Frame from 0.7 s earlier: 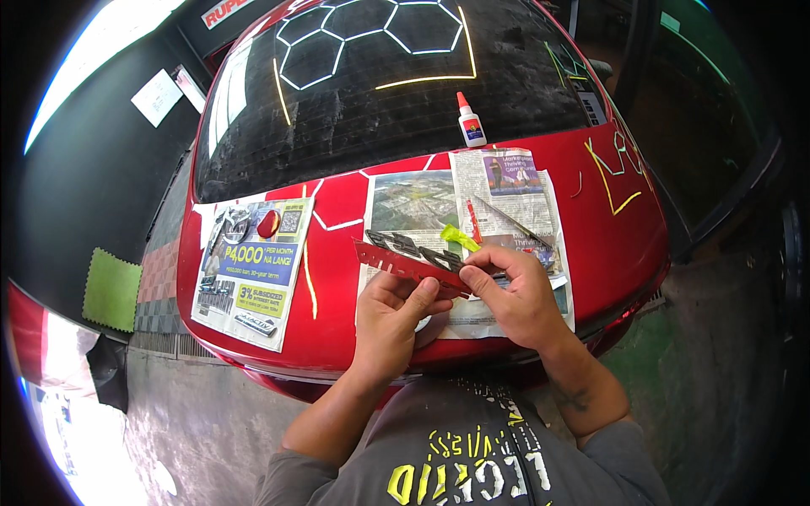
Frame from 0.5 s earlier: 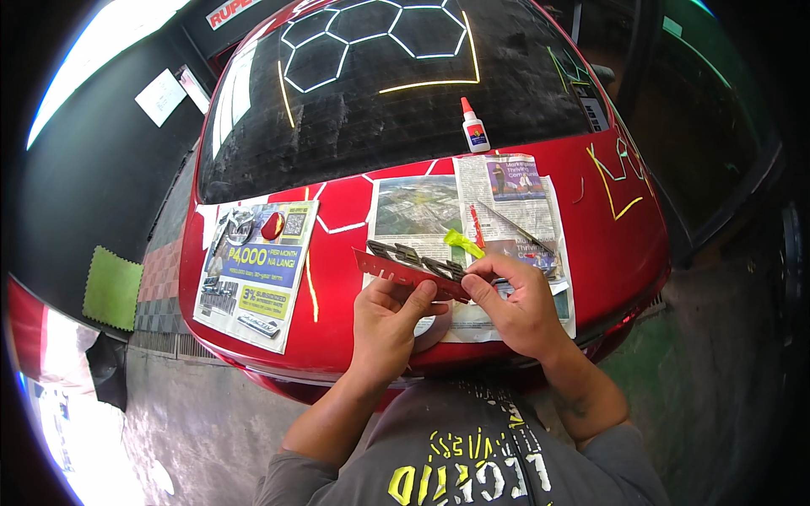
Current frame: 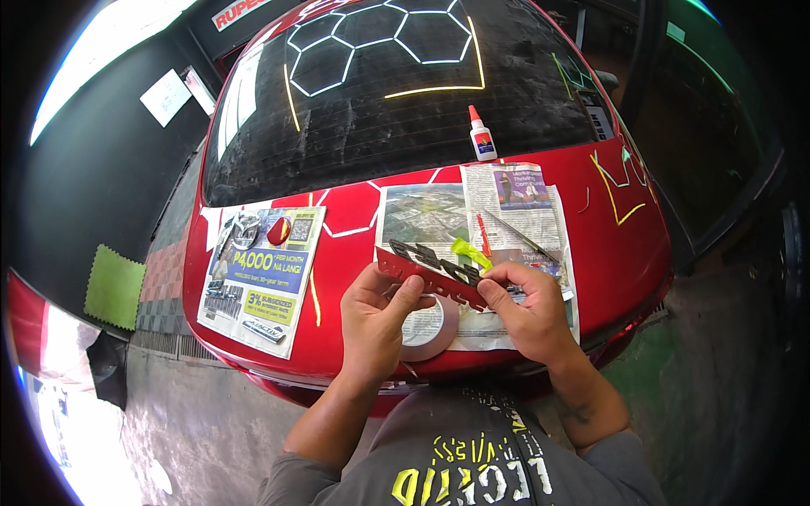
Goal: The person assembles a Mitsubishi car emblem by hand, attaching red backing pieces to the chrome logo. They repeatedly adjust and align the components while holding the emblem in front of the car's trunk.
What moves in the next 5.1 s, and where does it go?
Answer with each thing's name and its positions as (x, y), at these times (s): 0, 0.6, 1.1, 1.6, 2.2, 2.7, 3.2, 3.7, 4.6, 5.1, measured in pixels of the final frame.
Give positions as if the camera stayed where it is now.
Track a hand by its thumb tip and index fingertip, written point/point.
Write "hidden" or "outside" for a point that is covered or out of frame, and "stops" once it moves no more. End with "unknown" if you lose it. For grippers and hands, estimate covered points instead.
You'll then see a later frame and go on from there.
chrome Mirage emblem with red backing: (433, 271) (430, 287) (426, 289) (429, 280) (433, 276) stops
left hand: (415, 277)/(418, 264) (425, 294)/(422, 280) (431, 294)/(434, 283) (443, 297)/(438, 275) (436, 287)/(441, 281) (426, 281)/(434, 276) (428, 280)/(432, 274) (439, 280)/(436, 270) (449, 279)/(441, 266) (449, 280)/(442, 268)
right hand: (483, 285)/(484, 286) (482, 299)/(488, 296) (478, 305)/(481, 303) (480, 305)/(480, 272) (485, 297)/(496, 263) (483, 292)/(494, 261) (482, 293)/(493, 261) (481, 293)/(489, 263) (488, 285)/(493, 257) (489, 287)/(497, 257)

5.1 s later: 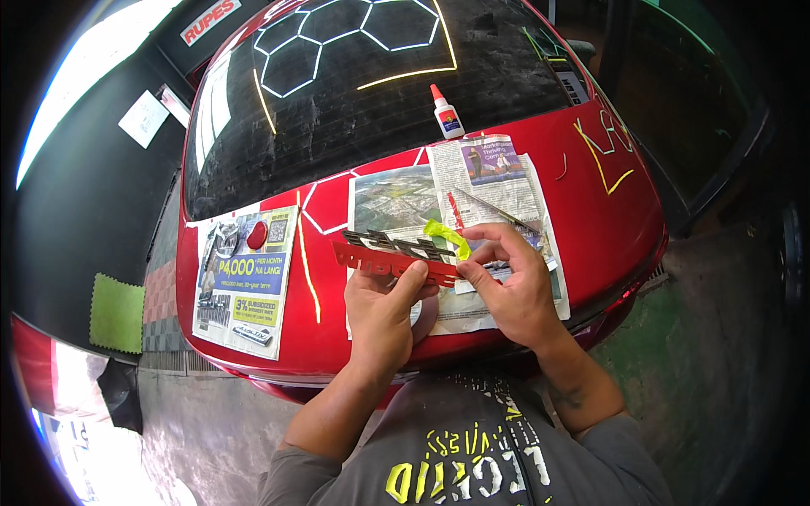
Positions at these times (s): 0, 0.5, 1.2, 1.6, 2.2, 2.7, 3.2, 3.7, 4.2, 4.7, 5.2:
chrome Mirage emblem with red backing: (400, 256) (406, 261) (393, 283) (399, 283) (427, 285) (407, 261) (413, 269) (422, 275) (424, 299) (398, 309) (401, 297)
left hand: (419, 264)/(412, 252) (436, 276)/(422, 254) (427, 291)/(405, 256) (431, 285)/(422, 281) (439, 300)/(437, 283) (417, 274)/(422, 271) (398, 273)/(401, 269) (393, 280)/(391, 279) (385, 311)/(382, 301) (356, 326)/(349, 310) (346, 300)/(351, 280)
right hand: (463, 266)/(468, 235) (459, 276)/(460, 229) (446, 293)/(449, 249) (453, 292)/(462, 279) (452, 302)/(451, 288) (433, 293)/(434, 276) (438, 299)/(442, 287) (448, 298)/(452, 283) (449, 311)/(453, 294) (438, 313)/(438, 302) (448, 319)/(443, 319)

